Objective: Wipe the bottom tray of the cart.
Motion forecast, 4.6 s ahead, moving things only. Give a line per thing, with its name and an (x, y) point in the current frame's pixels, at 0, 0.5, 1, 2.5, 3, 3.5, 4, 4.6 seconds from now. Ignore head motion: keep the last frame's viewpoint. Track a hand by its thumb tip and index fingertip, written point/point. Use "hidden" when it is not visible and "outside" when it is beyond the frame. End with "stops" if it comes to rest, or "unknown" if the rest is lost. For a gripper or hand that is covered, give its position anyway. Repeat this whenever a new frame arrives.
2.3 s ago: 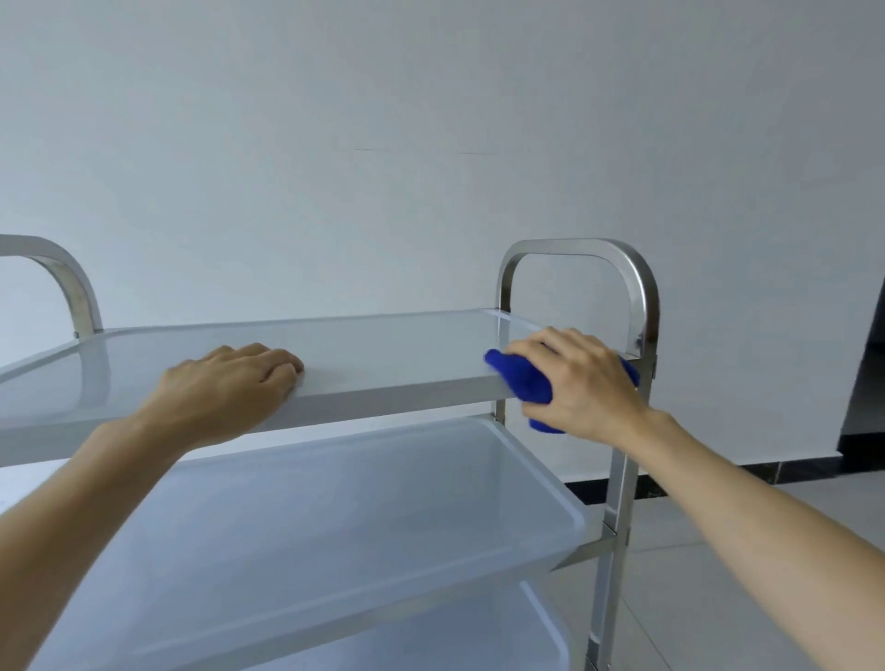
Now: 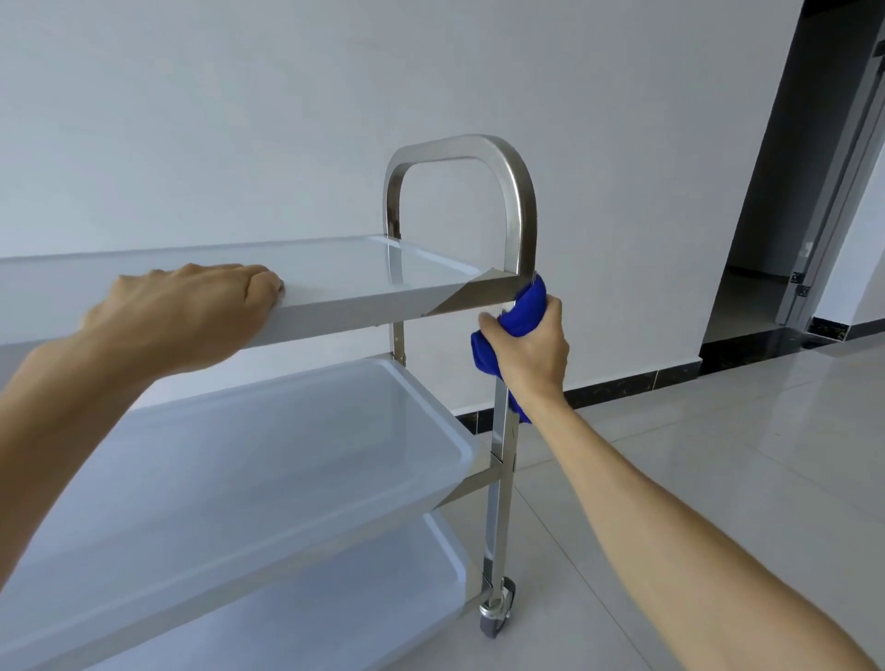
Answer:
blue cloth: (509, 332) (492, 443) (474, 483) (379, 498) (317, 498) (403, 472) (456, 473) (242, 546)
right hand: (479, 317)/(521, 299) (464, 433)/(486, 421) (441, 496)/(469, 461) (359, 541)/(360, 455) (315, 518)/(301, 483) (410, 489)/(395, 458) (461, 492)/(450, 460) (260, 574)/(233, 528)

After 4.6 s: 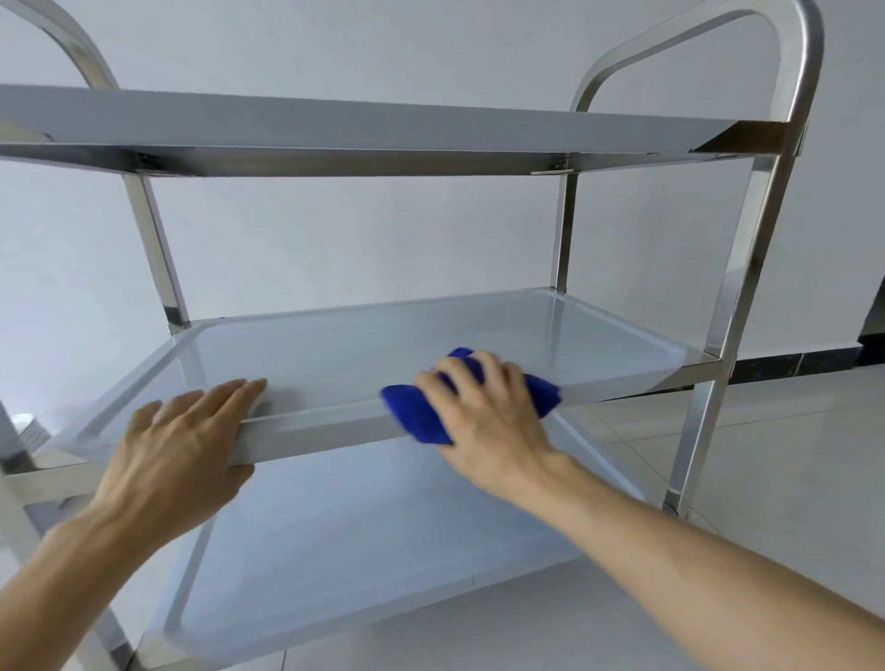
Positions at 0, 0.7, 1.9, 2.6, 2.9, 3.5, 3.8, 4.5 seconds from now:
blue cloth: (440, 401) (546, 382) (481, 401) (391, 409) (421, 402) (395, 552) (322, 533) (268, 598)
left hand: (237, 482)/(254, 398) (238, 480)/(264, 414) (127, 290)/(115, 263) (191, 308)/(221, 345) (190, 307)/(214, 343) (188, 315)/(221, 324) (189, 318)/(218, 320) (173, 319)/(204, 329)
right hand: (455, 431)/(432, 382) (548, 404)/(535, 368) (489, 432)/(464, 385) (411, 439)/(378, 388) (433, 430)/(415, 380) (423, 542)/(371, 557) (291, 511)/(315, 493) (239, 634)/(265, 573)

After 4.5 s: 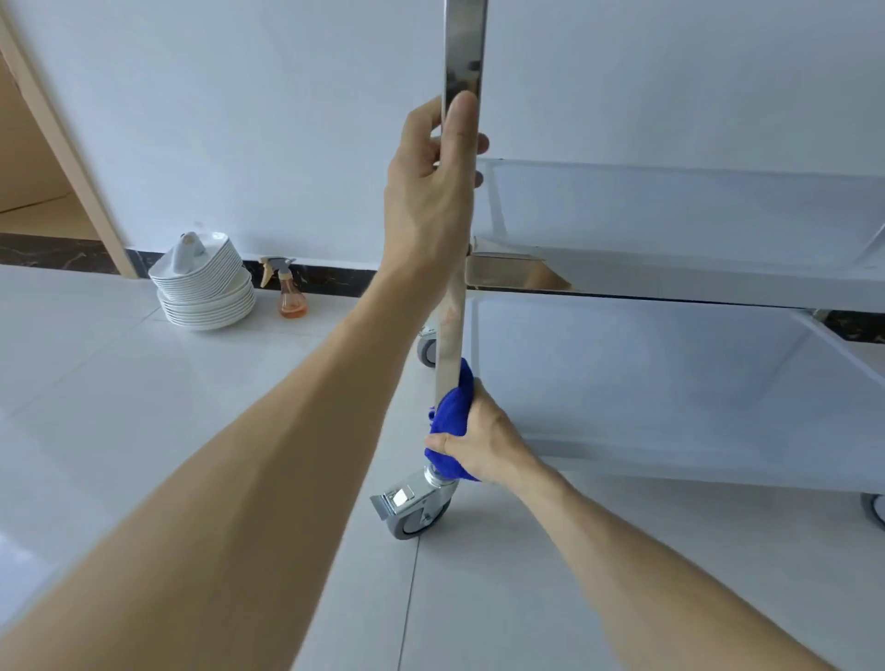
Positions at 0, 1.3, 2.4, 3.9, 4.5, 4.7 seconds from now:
blue cloth: (451, 422) (609, 444) (684, 455) (642, 464) (588, 450) (717, 455)
left hand: (461, 96)/(472, 123) (453, 337)/(435, 350) (554, 414)/(541, 419) (439, 413)/(436, 391) (498, 408)/(500, 386) (503, 405)/(504, 382)
right hand: (428, 442)/(447, 401) (608, 486)/(598, 424) (675, 483)/(667, 417) (663, 496)/(625, 442) (615, 476)/(580, 423) (753, 483)/(698, 422)

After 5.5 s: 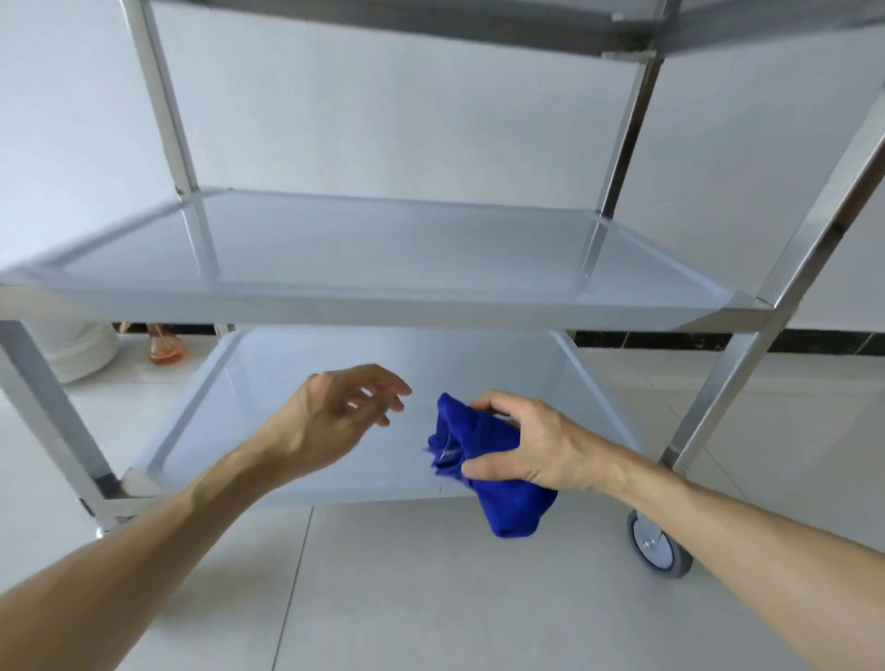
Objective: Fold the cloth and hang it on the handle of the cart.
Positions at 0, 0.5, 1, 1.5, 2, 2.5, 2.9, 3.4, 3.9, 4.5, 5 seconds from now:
blue cloth: (491, 461) outside outside outside outside outside outside outside (459, 25) outside outside
three-tier steel cart: (394, 263) (394, 263) (394, 263) (416, 209) (418, 178) (429, 145) (439, 117) (432, 82) (438, 13) stops
left hand: (381, 396)/(408, 395) outside outside outside outside outside outside outside outside outside outside
right hand: (464, 468)/(465, 428) outside outside outside outside outside/(552, 5) outside/(548, 17) outside/(546, 21) outside outside outside

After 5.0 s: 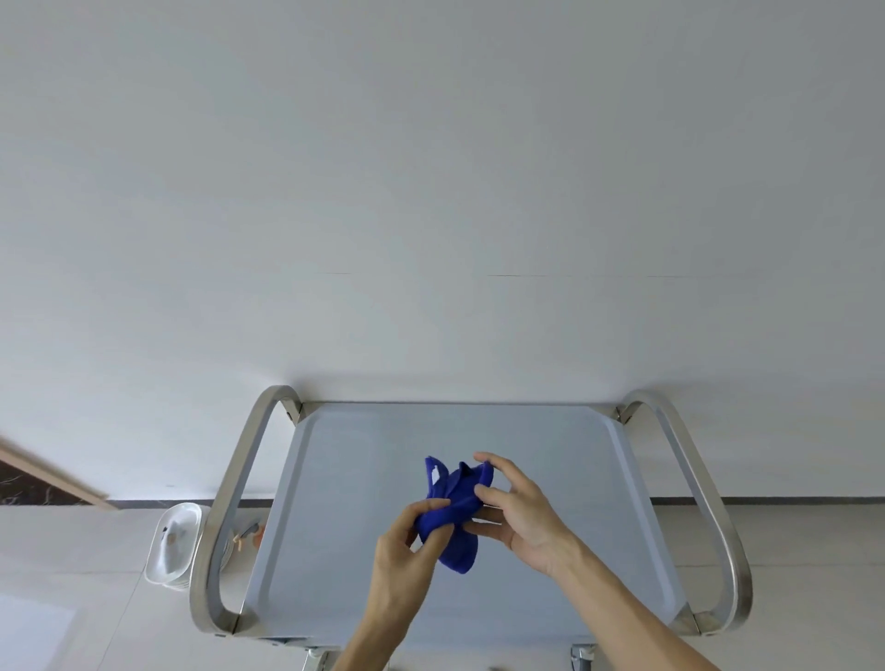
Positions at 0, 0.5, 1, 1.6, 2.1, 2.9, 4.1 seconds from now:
blue cloth: (454, 509) (433, 486) (430, 482) (432, 534) (355, 480) (186, 386) (243, 476)
left hand: (447, 529)/(453, 508) (396, 463)/(424, 458) (387, 498)/(386, 498) (419, 483)/(431, 501) (266, 475)/(288, 460) (111, 384)/(130, 381) (209, 478)/(231, 453)
right hand: (474, 492)/(472, 460) (472, 513)/(452, 466) (484, 459)/(440, 450) (437, 509)/(425, 491) (432, 483)/(441, 492) (282, 371)/(285, 375) (230, 489)/(243, 455)

